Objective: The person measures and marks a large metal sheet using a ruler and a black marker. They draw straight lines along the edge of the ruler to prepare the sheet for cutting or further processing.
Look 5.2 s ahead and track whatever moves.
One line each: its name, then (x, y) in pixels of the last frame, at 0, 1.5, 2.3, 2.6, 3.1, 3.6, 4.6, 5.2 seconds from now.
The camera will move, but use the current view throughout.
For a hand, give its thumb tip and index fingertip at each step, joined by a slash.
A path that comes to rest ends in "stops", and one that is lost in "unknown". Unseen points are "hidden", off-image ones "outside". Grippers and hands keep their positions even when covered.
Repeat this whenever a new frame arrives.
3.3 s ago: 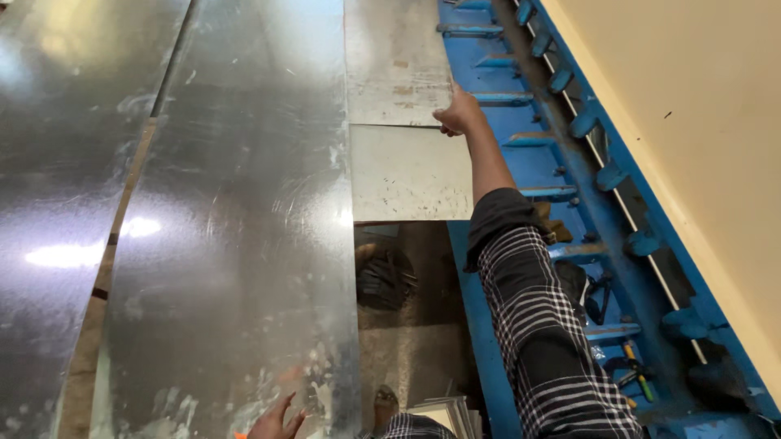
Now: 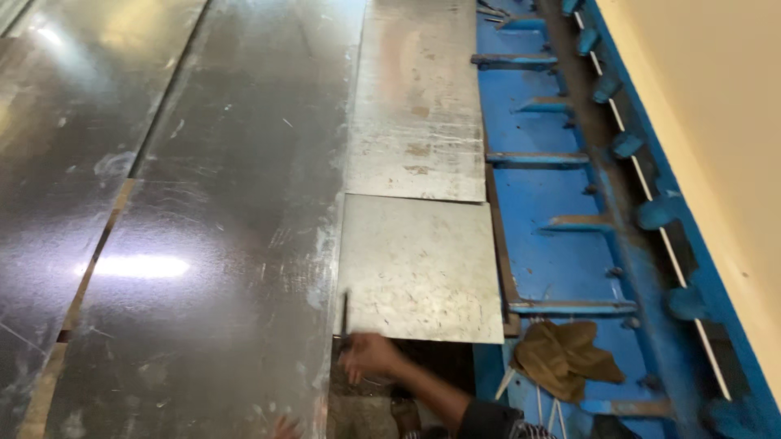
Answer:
black marker with yellow label: (345, 317) (449, 274) (450, 272) (456, 274) (480, 247) (506, 101) (434, 242) (459, 256)
small black marker cap: hidden (304, 419) (297, 433) (296, 436) (323, 400) (320, 369) (384, 234) (434, 237)
left hand: (324, 386)/(324, 383) (306, 426)/(306, 409) outside/(301, 426) outside/(298, 429) (325, 403)/(328, 390) (323, 369)/(324, 358) (389, 241)/(391, 228) (426, 241)/(436, 225)
right hand: (337, 349)/(339, 347) (428, 273)/(429, 270) (432, 277)/(437, 277) (436, 281)/(440, 280) (460, 235)/(464, 223) (492, 97)/(496, 76) (421, 233)/(423, 232) (449, 240)/(448, 247)

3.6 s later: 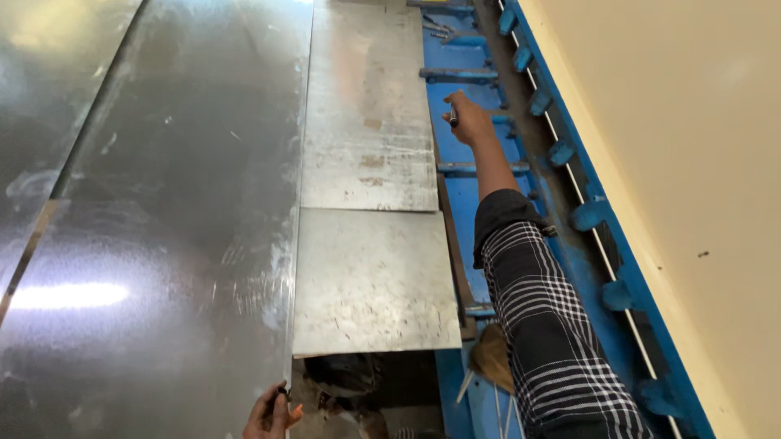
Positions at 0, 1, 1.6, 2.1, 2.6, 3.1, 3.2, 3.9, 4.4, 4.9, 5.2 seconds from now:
black marker with yellow label: (453, 115) (391, 253) (416, 265) (475, 228) (475, 228) (475, 228) (475, 228) (475, 228) hidden hidden hidden
small black marker cap: (281, 391) (341, 249) (391, 249) hidden hidden hidden hidden hidden hidden hidden hidden
slim black pen: hidden hidden hidden (379, 5) (379, 5) (374, 128) (353, 140) (287, 261) outside outside outside
left hand: (283, 391)/(284, 379) (346, 256)/(348, 242) (383, 254)/(392, 237) (338, 257)/(327, 235) (317, 276)/(313, 266) (320, 244)/(320, 238) (316, 225)/(310, 213) (132, 296)/(167, 288) outside outside outside
right hand: (439, 113)/(442, 92) (377, 246)/(379, 244) (405, 250)/(405, 257) (461, 185)/(458, 173) (380, 135)/(400, 145) (371, 153)/(378, 156) (360, 167)/(363, 169) (315, 267)/(315, 287) outside outside outside

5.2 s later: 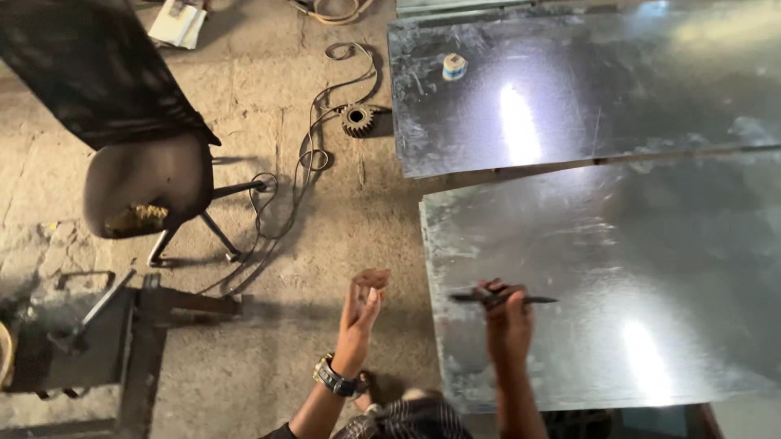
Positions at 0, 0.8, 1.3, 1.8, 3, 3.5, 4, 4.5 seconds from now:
slim black pen: (503, 299) (461, 131) (400, 67) (378, 56) (401, 83) (411, 71) stops
small blue tape measure: (454, 67) (454, 67) (445, 74) (390, 94) (404, 77) stops
left hand: (377, 292)/(381, 274) (440, 82)/(449, 55) (456, 72)/(469, 68) (383, 97)/(390, 103) (405, 77)/(408, 75) stops
right hand: (519, 296)/(502, 293) (461, 159)/(462, 172) (412, 143)/(408, 146) (387, 131)/(388, 134) (399, 162)/(406, 163) (402, 144)/(405, 144) stops

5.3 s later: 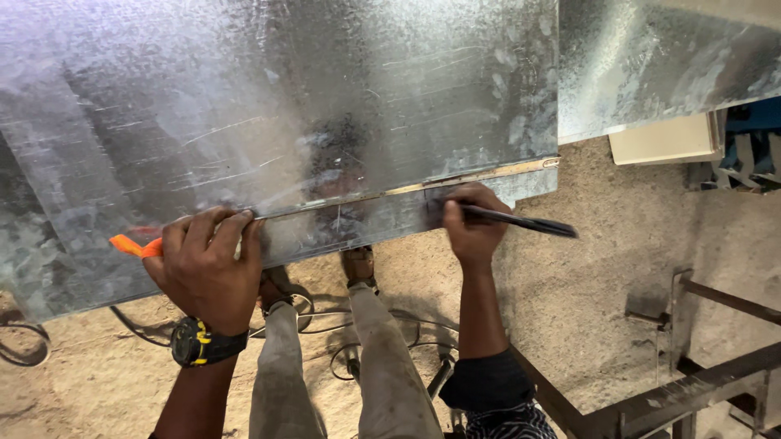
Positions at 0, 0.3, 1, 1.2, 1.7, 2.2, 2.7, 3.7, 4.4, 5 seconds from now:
slim black pen: (510, 219) (508, 223) (386, 248) (383, 249) (359, 259) (358, 258) (361, 259) (368, 256) (366, 287) (425, 389)
small blue tape measure: (240, 232) (213, 236) (96, 263) (97, 264) (94, 268) (95, 268) (97, 269) (100, 270) (98, 272) (233, 376)
left hand: (257, 220)/(245, 219) (237, 228)/(221, 219) (121, 254)/(107, 250) (122, 253)/(106, 250) (121, 257)/(104, 253) (121, 257)/(104, 253) (122, 256)/(106, 257) (124, 257)/(108, 257) (123, 256)/(107, 258) (265, 367)/(255, 343)
right hand: (450, 199)/(451, 197) (470, 185)/(472, 178) (334, 226)/(334, 217) (327, 225)/(329, 219) (309, 229)/(312, 220) (306, 231)/(309, 221) (308, 230)/(312, 220) (315, 228)/(317, 220) (344, 232)/(340, 217) (403, 301)/(404, 306)

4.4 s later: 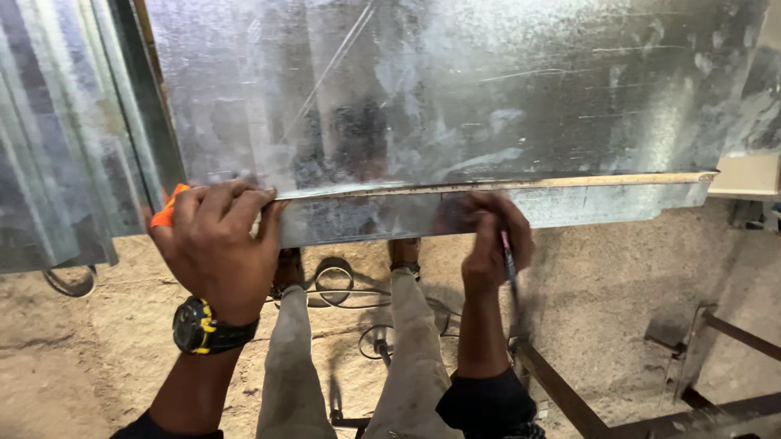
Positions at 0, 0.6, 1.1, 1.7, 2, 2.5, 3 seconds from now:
slim black pen: (509, 271) (554, 378) (464, 331) (540, 251) (518, 246) stops
small blue tape measure: (256, 213) (353, 337) (443, 304) (504, 198) (500, 187) stops
left hand: (279, 201)/(266, 201) (386, 333)/(371, 309) (416, 276)/(417, 287) (338, 206)/(355, 217) (329, 209)/(345, 223) (324, 207)/(338, 223) (325, 212)/(338, 225)
right hand: (489, 212)/(492, 198) (534, 290)/(537, 295) (451, 300)/(449, 271) (516, 241)/(497, 197) (512, 230)/(485, 193) (509, 240)/(482, 195) (506, 229)/(486, 195)

